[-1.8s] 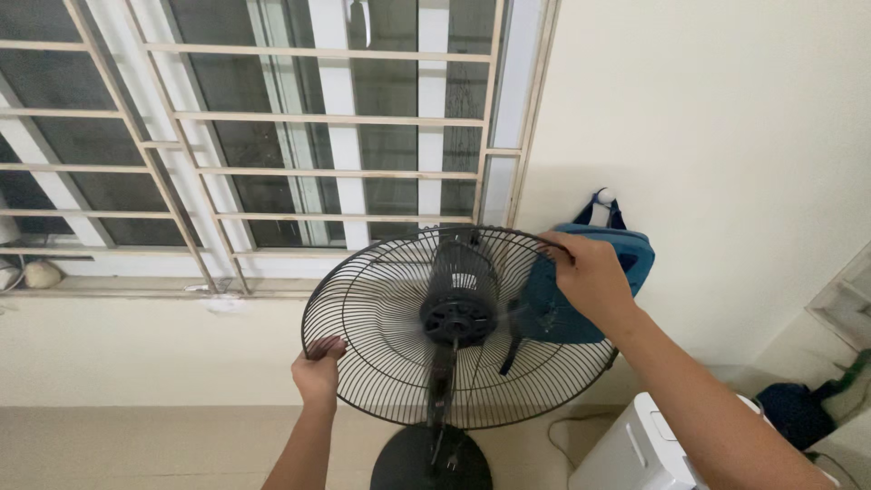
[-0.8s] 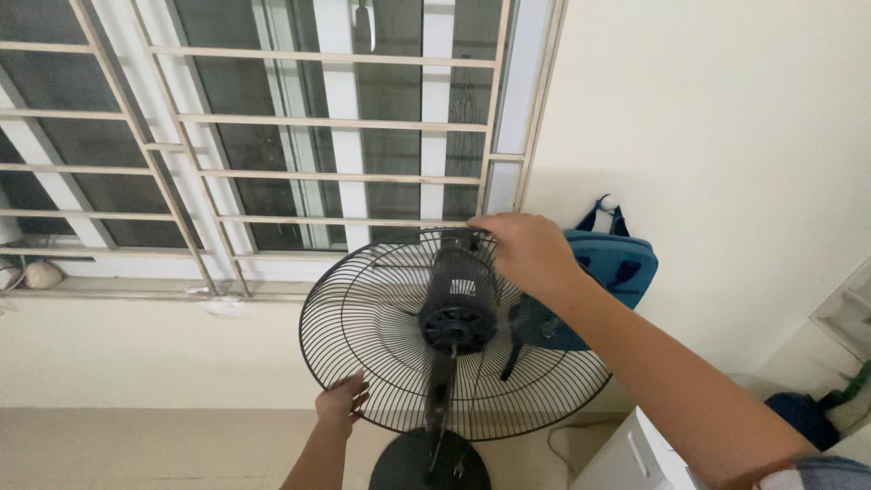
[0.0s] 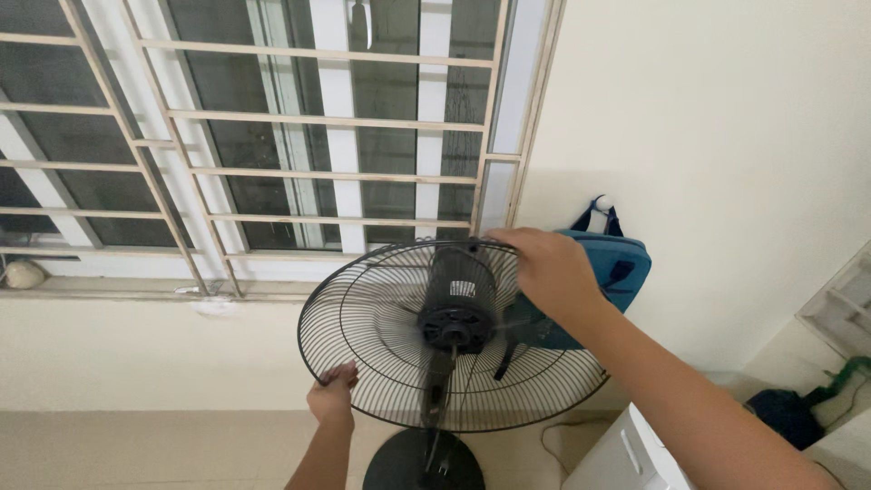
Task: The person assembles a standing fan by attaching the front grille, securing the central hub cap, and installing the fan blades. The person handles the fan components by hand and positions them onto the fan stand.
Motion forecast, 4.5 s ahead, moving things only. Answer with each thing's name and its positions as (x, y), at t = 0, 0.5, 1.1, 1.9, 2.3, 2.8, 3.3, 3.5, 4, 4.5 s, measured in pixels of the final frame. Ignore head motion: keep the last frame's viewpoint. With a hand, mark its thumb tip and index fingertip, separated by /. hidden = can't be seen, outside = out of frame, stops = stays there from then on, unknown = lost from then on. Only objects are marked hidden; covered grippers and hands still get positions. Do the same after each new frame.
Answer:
left hand: (350, 362)/(346, 363) (328, 314)/(322, 314) (324, 304)/(321, 299) (354, 267)/(355, 259) (393, 247)/(409, 234) (391, 237)/(394, 233) (333, 305)/(322, 288) (321, 312)/(321, 305) (320, 307)/(320, 302) (336, 313)/(333, 305)
right hand: (524, 253)/(491, 233) (589, 289)/(583, 268) (587, 296)/(582, 277) (592, 343)/(589, 332) (587, 333)/(584, 326) (591, 307)/(585, 297) (594, 309)/(591, 300) (593, 311)/(589, 302) (588, 307)/(587, 296) (590, 299)/(588, 288)

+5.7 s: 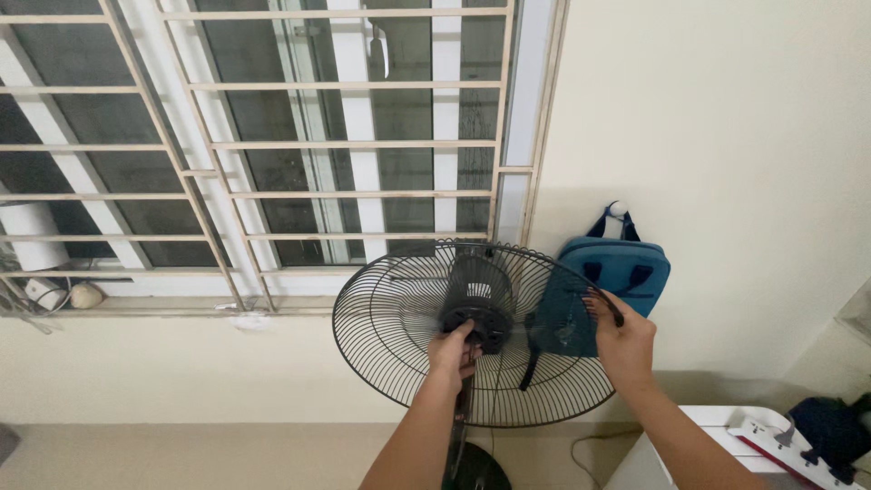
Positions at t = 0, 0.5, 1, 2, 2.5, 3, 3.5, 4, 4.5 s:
right hand: (597, 302)/(596, 288) (596, 298)/(594, 286) (592, 294)/(591, 281) (588, 288)/(609, 255) (584, 288)/(587, 270) (577, 282)/(576, 262) (577, 280)/(573, 263) (580, 281)/(577, 265) (581, 282)/(580, 269)

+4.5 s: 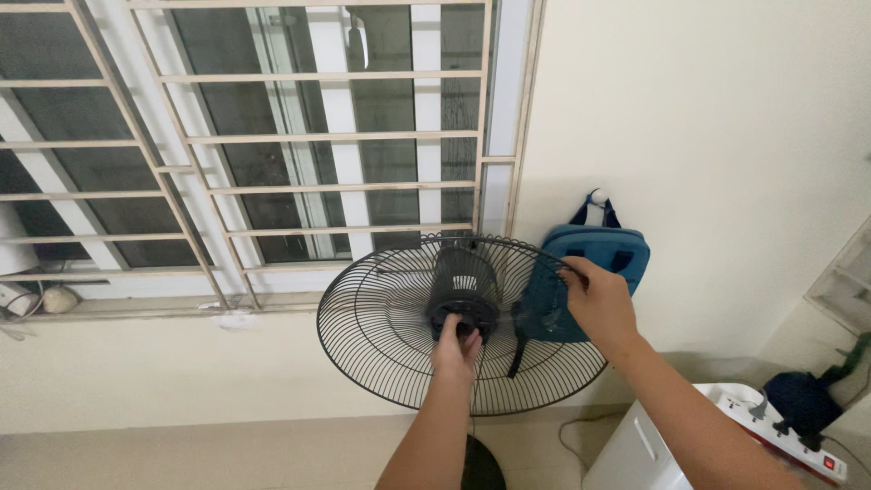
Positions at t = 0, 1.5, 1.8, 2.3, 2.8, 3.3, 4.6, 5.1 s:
left hand: (458, 314)/(463, 328) (460, 317)/(459, 326) (460, 318)/(458, 327) (461, 319)/(458, 328) (427, 325)/(454, 337) (455, 315)/(460, 324) (428, 319)/(426, 344) (348, 358)/(302, 356)
right hand: (564, 273)/(563, 260) (573, 274)/(570, 264) (577, 284)/(575, 275) (578, 285)/(575, 279) (575, 288)/(580, 277) (570, 284)/(573, 267) (575, 297)/(593, 264) (617, 320)/(623, 290)

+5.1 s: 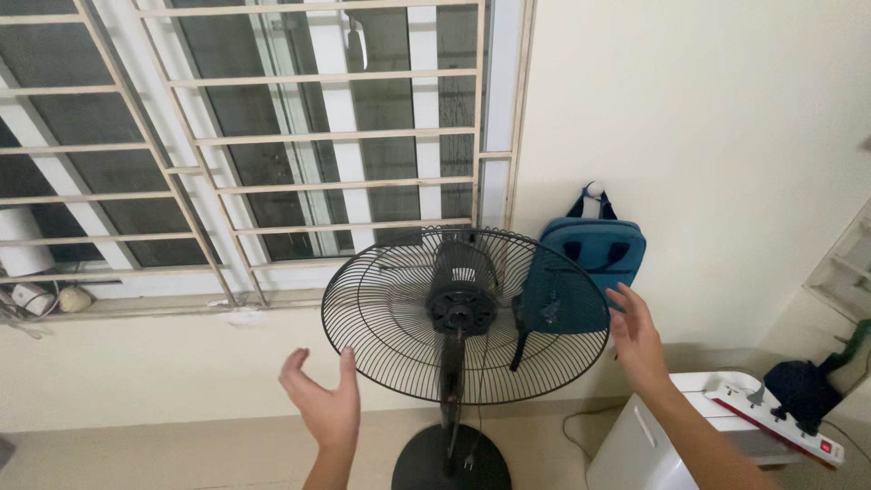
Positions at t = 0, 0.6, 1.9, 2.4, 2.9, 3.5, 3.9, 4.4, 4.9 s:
left hand: (348, 350)/(303, 349) (338, 327)/(288, 309) (815, 476)/(798, 358) outside outside outside outside outside outside
right hand: (614, 312)/(621, 283) (635, 328)/(637, 304) outside outside outside outside outside outside outside

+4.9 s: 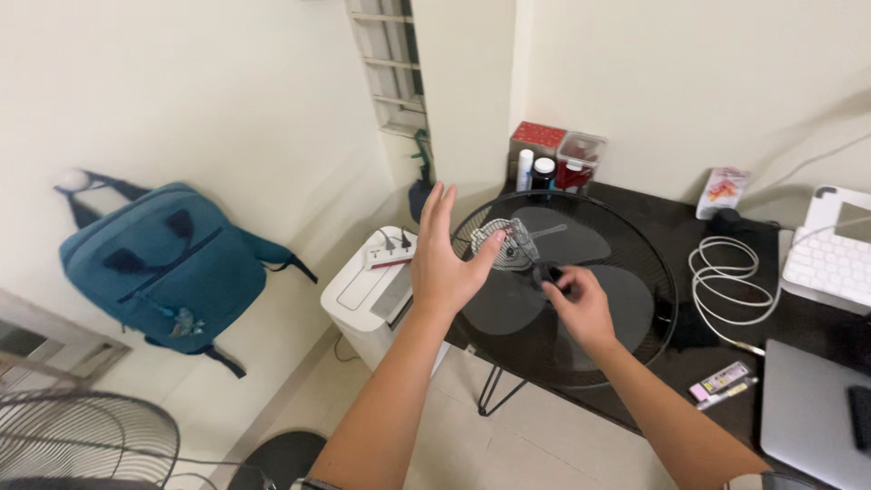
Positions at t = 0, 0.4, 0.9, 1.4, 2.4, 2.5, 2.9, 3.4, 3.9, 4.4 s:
black plastic locking ring nut: (550, 278) (397, 265) (103, 433) outside outside outside outside outside outside outside
left hand: (500, 236)/(450, 187) (390, 285)/(324, 239) (173, 422)/(85, 394) outside outside outside outside outside outside outside
right hand: (547, 289)/(561, 289) (420, 259)/(417, 245) (170, 377)/(163, 353) (45, 442)/(32, 402) (6, 404)/outside outside outside/(2, 474) (59, 449)/(63, 449) outside outside

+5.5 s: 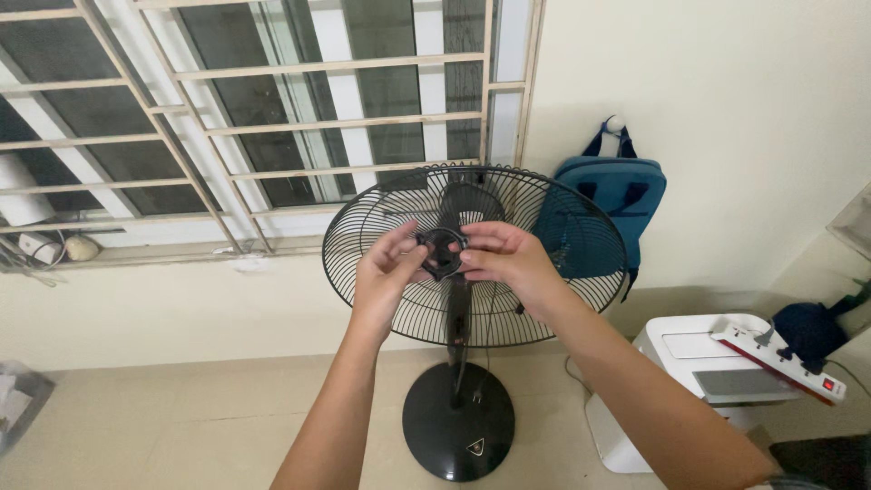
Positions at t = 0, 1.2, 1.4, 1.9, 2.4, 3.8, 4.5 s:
black plastic locking ring nut: (442, 252) (447, 278) (449, 278) (454, 278) (454, 276) (462, 284) (464, 276)
left hand: (419, 251)/(419, 228) (421, 286)/(423, 262) (423, 284)/(426, 263) (429, 270)/(435, 256) (439, 266)/(437, 255) (466, 303)/(446, 262) (467, 293)/(446, 258)
right hand: (469, 254)/(462, 232) (475, 269)/(464, 252) (477, 270)/(465, 254) (477, 274)/(465, 258) (472, 288)/(464, 282) (487, 280)/(483, 279) (485, 279)/(482, 275)

